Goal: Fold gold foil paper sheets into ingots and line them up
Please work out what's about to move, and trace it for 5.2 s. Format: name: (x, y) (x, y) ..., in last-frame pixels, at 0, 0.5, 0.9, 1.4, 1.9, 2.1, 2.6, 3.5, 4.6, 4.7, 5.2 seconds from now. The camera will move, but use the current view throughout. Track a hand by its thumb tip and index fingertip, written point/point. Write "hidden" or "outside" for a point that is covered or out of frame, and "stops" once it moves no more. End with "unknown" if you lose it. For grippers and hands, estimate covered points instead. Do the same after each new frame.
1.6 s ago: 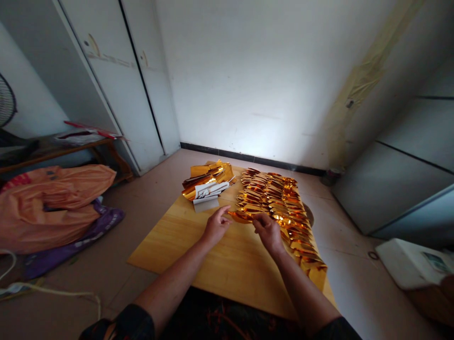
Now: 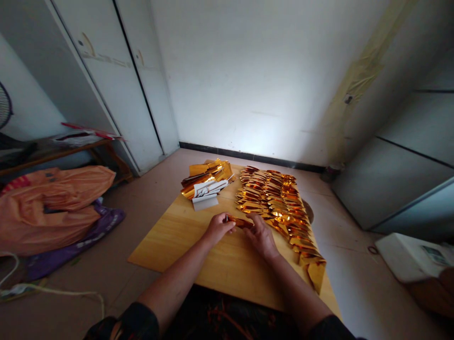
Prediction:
gold foil paper ingot: (240, 222) (237, 225) (236, 226) (239, 230) (238, 229) (236, 228) (233, 228) (235, 231) (238, 230) (238, 231) (234, 231)
left hand: (236, 223)/(234, 221) (235, 225)/(235, 222) (230, 229)/(236, 216) (233, 224)/(231, 227) (233, 226)/(232, 228) (230, 227)/(233, 227) (223, 224)/(229, 224) (226, 226)/(227, 228) (234, 231)/(232, 234) (234, 231)/(233, 235) (230, 236)/(233, 238)
right hand: (247, 228)/(245, 217) (249, 233)/(244, 229) (248, 233)/(244, 235) (249, 235)/(244, 235) (243, 235)/(240, 237) (244, 228)/(241, 232) (244, 226)/(241, 225) (244, 226)/(241, 228) (246, 230)/(242, 234) (246, 228)/(242, 231) (240, 226)/(239, 225)

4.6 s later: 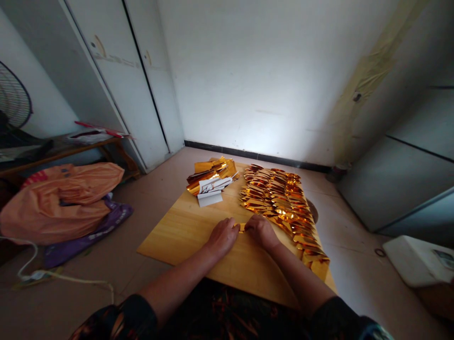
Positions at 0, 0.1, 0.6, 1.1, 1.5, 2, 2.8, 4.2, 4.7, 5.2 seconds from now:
left hand: (238, 228)/(236, 230) (238, 228)/(236, 231) (234, 232)/(236, 234) (231, 235)/(237, 232) (231, 237)/(236, 234) (231, 236)/(237, 236) (234, 231)/(233, 235) stops
right hand: (250, 227)/(245, 231) (249, 224)/(245, 228) (243, 223)/(243, 222) (239, 225)/(243, 221) (249, 225)/(248, 225) (244, 225)/(239, 225) (247, 230)/(245, 224) (247, 230)/(247, 232) stops

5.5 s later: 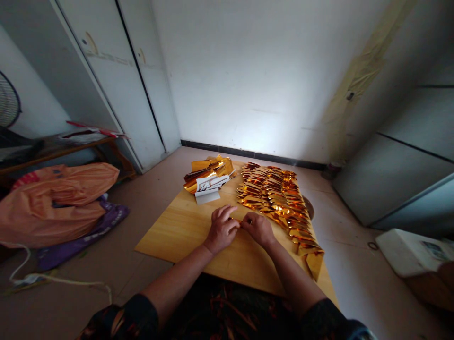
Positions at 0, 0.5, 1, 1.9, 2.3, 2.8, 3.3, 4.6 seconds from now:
gold foil paper ingot: (239, 223) (239, 223) (237, 221) (239, 217) (240, 216) (240, 215) (244, 205) (279, 171)
left hand: (235, 226)/(238, 228) (235, 225)/(236, 230) (226, 222)/(230, 214) (237, 216)/(232, 207) (236, 216)/(233, 205) (236, 215)/(232, 204) (237, 206)/(232, 197) (237, 212)/(239, 208)
right hand: (244, 223)/(244, 225) (246, 220)/(245, 224) (245, 219)/(244, 223) (247, 217)/(245, 217) (249, 216)/(248, 217) (249, 216)/(248, 216) (257, 209)/(256, 210) (278, 172)/(277, 172)

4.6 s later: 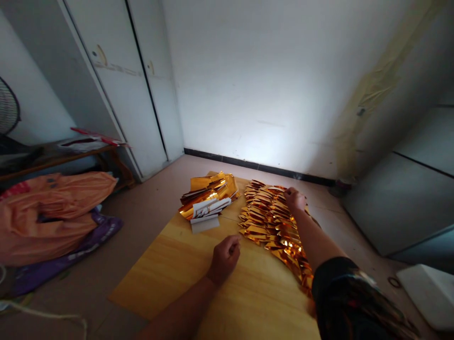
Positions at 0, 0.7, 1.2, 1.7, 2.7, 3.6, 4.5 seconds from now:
gold foil sheet with white back: hidden hidden hidden (207, 206) (246, 256) (247, 269) (238, 284)
left hand: (238, 246)/(241, 240) (238, 248)/(243, 246) (232, 240)/(234, 237) (195, 208)/(196, 207) (238, 261)/(237, 261) (240, 256)/(248, 250) (233, 259)/(242, 257)
right hand: (286, 193)/(284, 194) (285, 195)/(284, 194) (242, 204)/(236, 203) (218, 212)/(211, 214) (271, 275)/(272, 255) (256, 283)/(247, 263) unknown

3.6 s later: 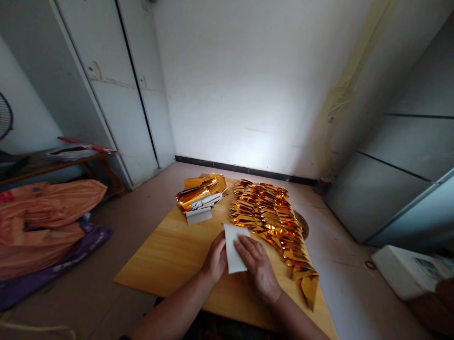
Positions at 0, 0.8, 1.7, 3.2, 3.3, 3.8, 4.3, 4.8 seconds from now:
gold foil sheet with white back: (236, 247) (230, 266) (226, 251) (230, 252) (230, 252) (230, 251) (234, 248) (233, 247)
left hand: (230, 236)/(237, 233) (225, 245)/(233, 243) (220, 256)/(226, 237) (221, 254)/(225, 248) (221, 254)/(225, 247) (225, 254)/(226, 255) (229, 250)/(231, 252) (226, 253)/(233, 248)

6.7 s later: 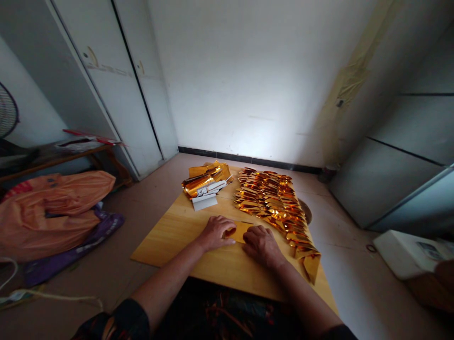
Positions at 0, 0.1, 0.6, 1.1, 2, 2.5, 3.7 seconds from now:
left hand: (234, 242)/(236, 229) (233, 245)/(235, 229) (232, 243)/(235, 230) (232, 229)/(234, 230) (232, 225)/(236, 212) (234, 226)/(236, 227) (226, 226)/(235, 228)
right hand: (245, 246)/(246, 243) (245, 245)/(246, 243) (247, 240)/(247, 242) (246, 234)/(245, 232) (248, 222)/(249, 225) (248, 223)/(247, 224) (257, 230)/(250, 225)

